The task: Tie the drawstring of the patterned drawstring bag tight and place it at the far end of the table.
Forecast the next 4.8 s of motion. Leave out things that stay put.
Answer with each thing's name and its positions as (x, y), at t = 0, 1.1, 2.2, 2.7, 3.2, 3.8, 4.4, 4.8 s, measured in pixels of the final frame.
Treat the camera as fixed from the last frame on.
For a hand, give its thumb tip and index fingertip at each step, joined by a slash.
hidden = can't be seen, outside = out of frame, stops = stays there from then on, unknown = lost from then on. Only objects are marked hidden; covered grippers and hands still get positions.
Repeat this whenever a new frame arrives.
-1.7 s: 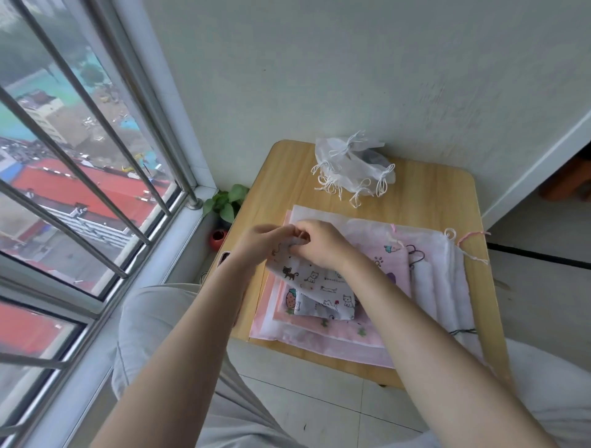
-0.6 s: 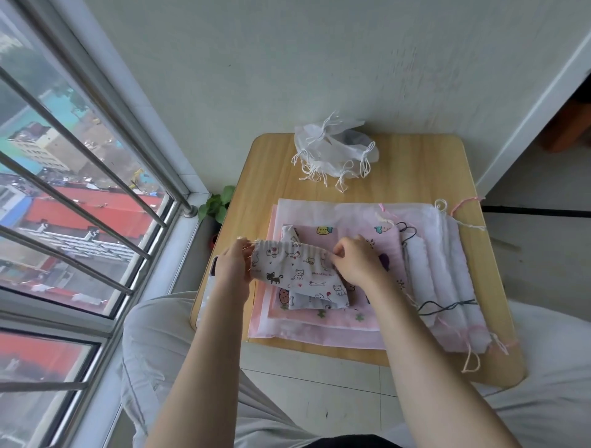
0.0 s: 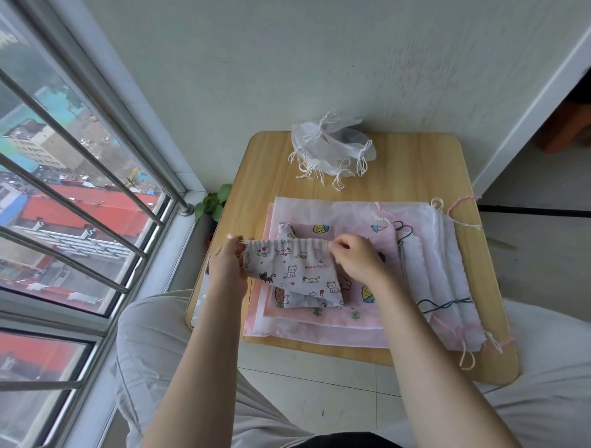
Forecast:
white cat-print drawstring bag: (296, 269) (308, 268) (310, 278) (310, 278) (312, 278) stops
left hand: (239, 239)/(244, 240) (242, 214)/(227, 215) (307, 239)/(310, 251) (308, 233)/(310, 250) (308, 235)/(306, 241) (297, 233)/(299, 225) (305, 227)/(305, 234) (300, 227)/(306, 233)
right hand: (332, 242)/(335, 257) (359, 218)/(356, 208) (304, 211)/(301, 216) (310, 227)/(324, 247) (308, 244)/(311, 256) (306, 235)/(303, 235) (302, 239)/(298, 239) (322, 223)/(321, 225)

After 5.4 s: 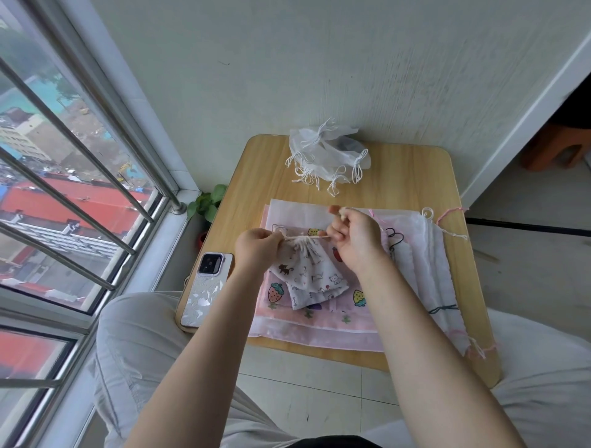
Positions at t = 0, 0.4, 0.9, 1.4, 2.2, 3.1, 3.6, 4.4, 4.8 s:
left hand: (277, 231)/(281, 241) (278, 232)/(280, 230) (288, 225)/(269, 242) (299, 227)/(305, 231) (297, 235)/(298, 249) (307, 238)/(299, 241) (303, 241)/(299, 236) (297, 233)/(290, 238) (312, 247)/(313, 222)
right hand: (335, 216)/(326, 213) (300, 251)/(308, 252) (298, 244)/(303, 238) (308, 241)/(302, 233) (304, 241)/(302, 237) (306, 236)/(307, 235) (308, 232)/(305, 236) (319, 239)/(317, 237) (322, 214)/(319, 213)

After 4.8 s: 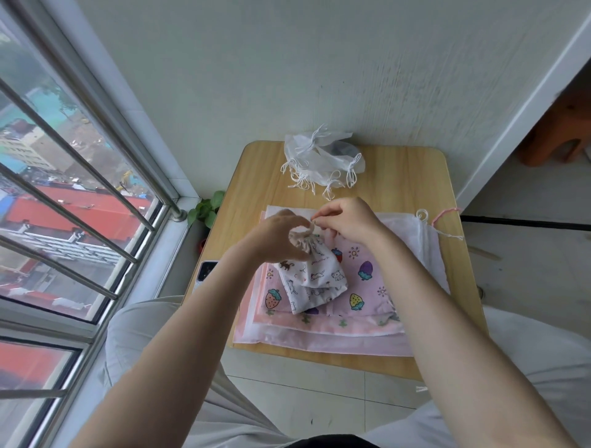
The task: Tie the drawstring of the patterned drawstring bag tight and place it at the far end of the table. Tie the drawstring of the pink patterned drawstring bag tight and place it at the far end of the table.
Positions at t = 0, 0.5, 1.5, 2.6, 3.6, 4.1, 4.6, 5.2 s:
white cat-print drawstring bag: (311, 274) (338, 165) (320, 149) stops
pink strawberry-print drawstring bag: (351, 273) (351, 273) (326, 263) (282, 260) (284, 264) (289, 270) stops
left hand: (307, 252)/(308, 228) (309, 136)/(305, 145) (332, 233)/(326, 224) (238, 215)/(239, 235) (215, 227)/(233, 231) (287, 234)/(267, 252) (285, 262)/(272, 266) (302, 227)/(303, 231)
right hand: (316, 219)/(313, 218) (373, 128)/(365, 131) (347, 221)/(335, 222) (321, 213)/(345, 234) (382, 206)/(362, 216) (312, 234)/(327, 256) (324, 256)/(331, 268) (307, 226)/(310, 238)

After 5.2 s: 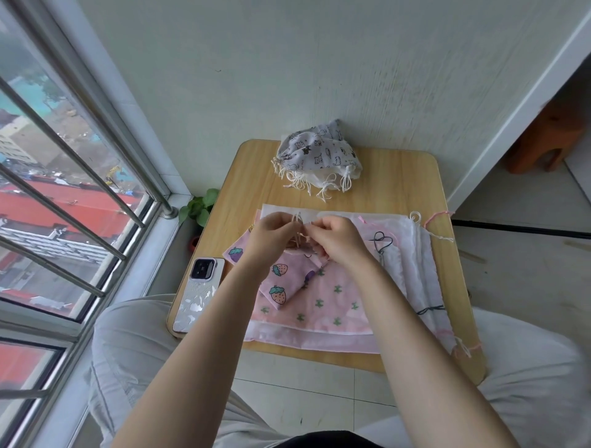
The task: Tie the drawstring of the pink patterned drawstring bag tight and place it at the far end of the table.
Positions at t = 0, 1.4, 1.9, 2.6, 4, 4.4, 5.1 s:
pink strawberry-print drawstring bag: (284, 271) (296, 276) stops
left hand: (298, 226)/(299, 230) (307, 241)/(309, 234) (303, 238)/(305, 235) (298, 234)/(307, 243) (300, 249)/(298, 244) (305, 237)/(304, 252) (298, 228)/(298, 266)
right hand: (304, 225)/(306, 237) (308, 246)/(314, 240) (307, 245)/(302, 241) (331, 218)/(318, 220) (316, 240)/(318, 240) (304, 249)/(322, 248) (308, 254)/(317, 249)

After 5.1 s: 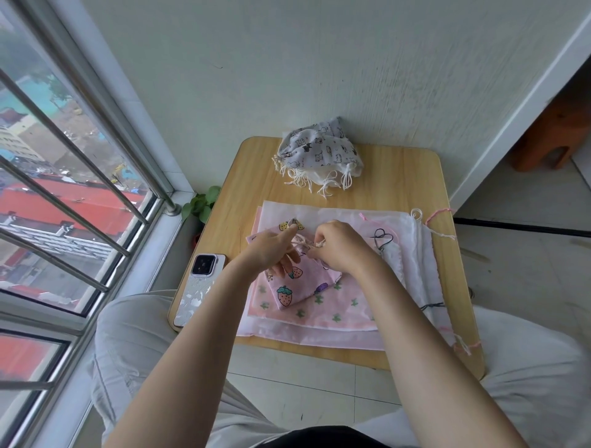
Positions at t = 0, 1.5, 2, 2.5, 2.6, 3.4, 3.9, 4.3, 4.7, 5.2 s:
left hand: (297, 224)/(297, 262) (304, 231)/(311, 242) (308, 236)/(309, 248) (308, 235)/(303, 233) (308, 236)/(303, 235) (315, 237)/(309, 245) (307, 237)/(298, 227) (313, 237)/(310, 234) (303, 240)/(297, 244) (313, 233)/(306, 224)
right hand: (308, 250)/(317, 245) (312, 235)/(308, 228) (318, 237)/(315, 237) (309, 246)/(314, 238) (311, 245)/(316, 239) (313, 232)/(311, 232) (316, 238)/(315, 246) (313, 238)/(313, 241) (329, 228)/(326, 230) (315, 216)/(320, 214)

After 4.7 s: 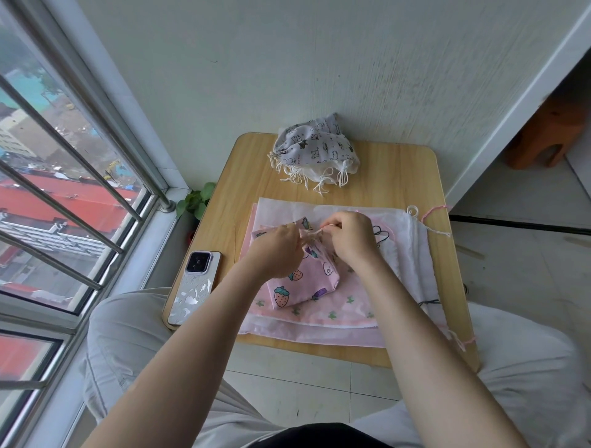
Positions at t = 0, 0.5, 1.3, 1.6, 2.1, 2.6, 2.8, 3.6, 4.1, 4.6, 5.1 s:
pink strawberry-print drawstring bag: (300, 272) (296, 265) (314, 142) (319, 148) stops
translucent cactus-print drawstring bag: (334, 301) (334, 301) (334, 301) (334, 301) (326, 277) (328, 274) (321, 277) (294, 305) (302, 308) (306, 318) (326, 319)
left hand: (299, 237)/(292, 241) (309, 230)/(302, 221) (290, 154)/(293, 160) (309, 231)/(311, 222) (317, 238)/(316, 231) (322, 225)/(323, 233) (309, 209)/(310, 224) (236, 230)/(241, 232) (247, 221)/(253, 229) (276, 221)/(266, 245) (318, 259)/(316, 262)
right hand: (325, 225)/(322, 227) (310, 213)/(316, 211) (336, 133)/(331, 111) (352, 212)/(346, 217) (372, 242)/(365, 237) (346, 216)/(354, 224) (316, 221)/(313, 221) (342, 220)/(354, 227) (362, 216)/(364, 218) (343, 193)/(339, 205) (336, 183)/(330, 186)

